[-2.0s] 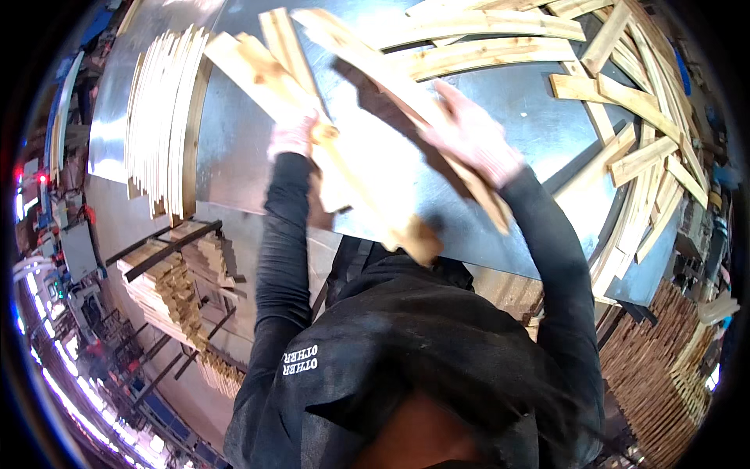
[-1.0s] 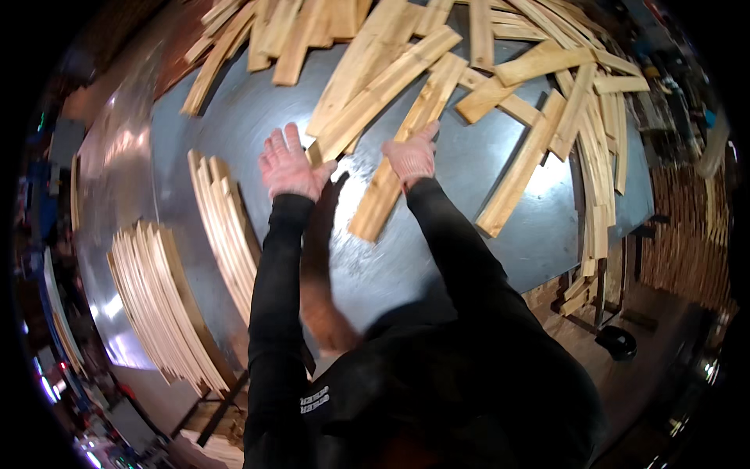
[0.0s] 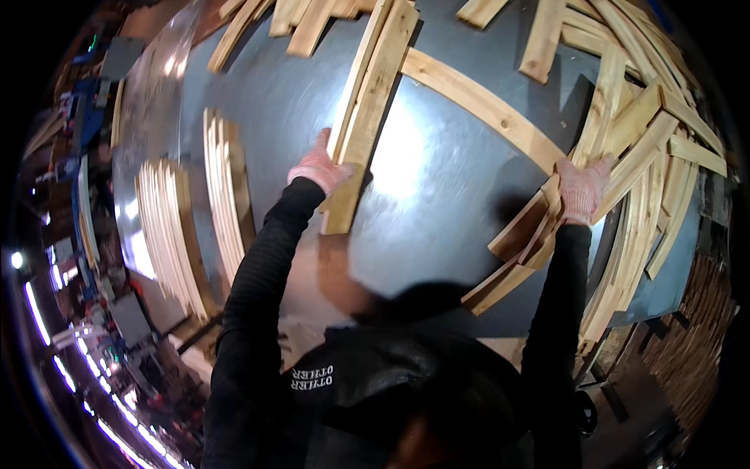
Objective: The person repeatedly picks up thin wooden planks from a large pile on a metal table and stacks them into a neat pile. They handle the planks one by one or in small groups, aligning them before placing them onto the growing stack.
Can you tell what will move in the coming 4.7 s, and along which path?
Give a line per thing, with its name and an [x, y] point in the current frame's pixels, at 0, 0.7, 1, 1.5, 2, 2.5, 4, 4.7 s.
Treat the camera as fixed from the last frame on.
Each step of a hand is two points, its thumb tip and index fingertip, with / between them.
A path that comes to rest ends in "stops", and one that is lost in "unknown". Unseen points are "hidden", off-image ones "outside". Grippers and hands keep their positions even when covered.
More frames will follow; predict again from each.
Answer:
bundle of pale wooden planks: [229, 188] [229, 188] [229, 188] [229, 188] [254, 235] [260, 220] [254, 259] [249, 226]
small bunch of wooden planks: [369, 106] [332, 280] [328, 279] [245, 261] [228, 274] hidden hidden hidden
few knotty wooden planks: [586, 147] [472, 189] [383, 209] [333, 242] [269, 260] hidden hidden hidden
long knotty wooden plank: [483, 106] [483, 106] [483, 106] [483, 106] [483, 106] [483, 106] [299, 199] [325, 204]
golden wooden plank: hidden hidden [499, 190] [499, 190] [499, 190] [499, 190] [347, 199] [275, 213]
left hand: [350, 168]/[322, 132] [342, 277]/[367, 255] [354, 281]/[381, 258] [291, 279]/[272, 269] [245, 277]/[244, 271] [241, 269]/[239, 267] [316, 262]/[283, 252] [240, 207]/[230, 184]
right hand: [562, 163]/[608, 156] [450, 230]/[467, 190] [388, 248]/[379, 239] [340, 254]/[346, 234] [282, 290]/[289, 269] [304, 196]/[333, 165] [349, 242]/[369, 216] [254, 186]/[281, 159]

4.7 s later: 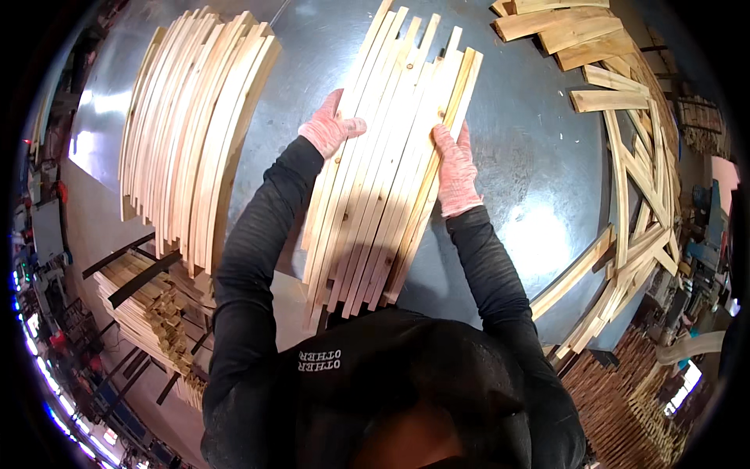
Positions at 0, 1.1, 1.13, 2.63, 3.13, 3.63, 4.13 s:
bundle of pale wooden planks: [387, 164] [356, 183] [351, 186] [178, 115] hidden hidden hidden
bundle of thin wooden planks: hidden hidden hidden [571, 175] [523, 226] [532, 211] [518, 203]
thin pale wooden plank: hidden hidden hidden [601, 253] [601, 261] [548, 249] [542, 209]
thin pale wooden plank: hidden hidden hidden [631, 198] [631, 198] [639, 190] [526, 208]
left hand: [366, 132]/[343, 95] [312, 156]/[297, 151] [304, 160]/[290, 156] [280, 154]/[274, 129] [515, 265]/[512, 270] [521, 266]/[516, 266] [526, 249]/[510, 239]
right hand: [441, 128]/[449, 117] [376, 198]/[416, 161] [368, 201]/[410, 162] [525, 202]/[545, 217] [559, 291]/[573, 282] [623, 218]/[641, 221] [582, 231]/[607, 226]

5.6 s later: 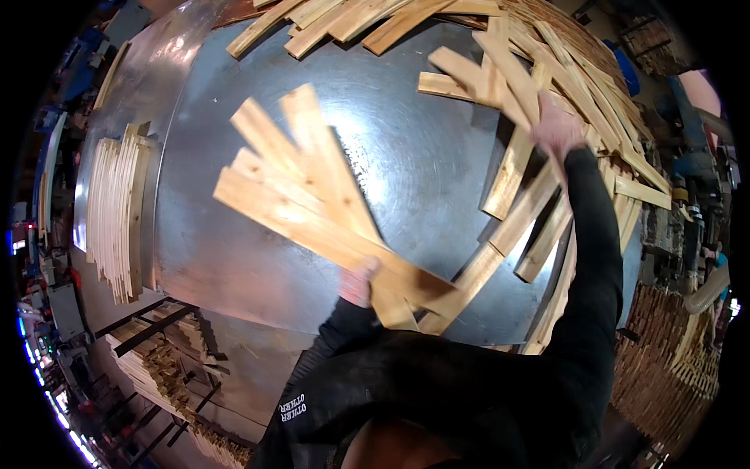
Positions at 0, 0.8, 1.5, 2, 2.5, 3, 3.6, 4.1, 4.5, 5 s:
bundle of thin wooden planks: [328, 217] [358, 232] [372, 232] [358, 234] [316, 207] [319, 212] [275, 233] [220, 222] [147, 222] [148, 190]
thin pale wooden plank: [516, 94] [506, 188] [496, 177] [360, 228] hidden hidden hidden hidden hidden hidden
thin pale wooden plank: hidden [510, 148] [510, 148] [510, 148] [510, 148] [334, 215] hidden hidden hidden hidden
left hand: [373, 260]/[370, 249] [366, 239]/[359, 235] [372, 229]/[365, 221] [370, 238]/[359, 222] [334, 240]/[283, 211] [335, 250]/[276, 229] [260, 260]/[273, 238] [241, 253]/[243, 248] [158, 259]/[152, 259] [167, 253]/[142, 239]
right hand: [535, 133]/[540, 99] [460, 123]/[493, 107] [507, 227]/[536, 200] [381, 302]/[395, 246] [417, 179]/[459, 150] [349, 269]/[351, 257] [322, 260]/[323, 259] [247, 277]/[270, 233] [170, 278]/[181, 246] [397, 138]/[425, 125]

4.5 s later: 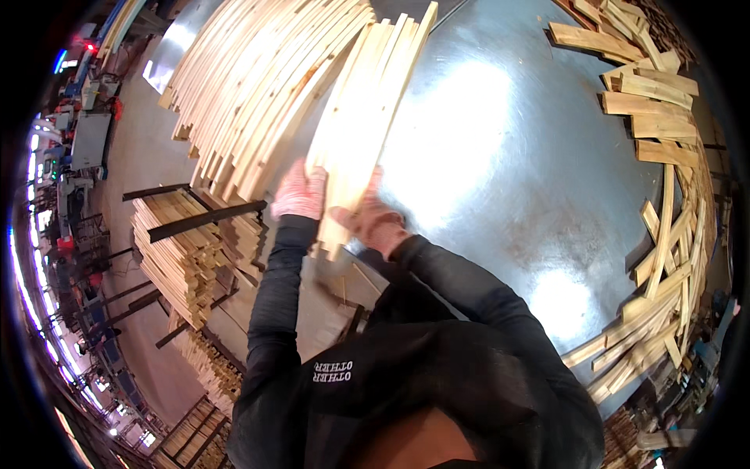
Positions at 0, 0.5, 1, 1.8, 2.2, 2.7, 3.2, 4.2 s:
bundle of thin wooden planks: [361, 123] [377, 79] [414, 124] stops
bunch of tan wooden planks: hidden [674, 256] [623, 294] [591, 296] [583, 294] [599, 302] [590, 288] [554, 261]
thin pale wooden plank: hidden [662, 235] [662, 235] [565, 257] hidden hidden hidden hidden
brownish wooden plank: hidden [652, 316] [652, 316] [612, 317] [604, 297] hidden hidden hidden
thin pale wooden plank: hidden [660, 290] [660, 290] [660, 290] [660, 290] [616, 307] hidden hidden
thin pale wooden plank: hidden hidden hidden [659, 296] [659, 296] [659, 296] [659, 296] [654, 196]
left hand: [326, 173]/[304, 163] [344, 172]/[317, 132] [604, 291]/[599, 290] [576, 291]/[572, 280] [572, 287]/[566, 278] [574, 289]/[571, 284] [579, 287]/[569, 276] [534, 257]/[523, 242]
right hand: [342, 212]/[371, 175] [625, 243]/[642, 249] [614, 309]/[609, 309] [613, 305]/[629, 308] [605, 296]/[617, 289] [587, 331]/[611, 310] [619, 252]/[638, 253] [639, 242]/[655, 223]

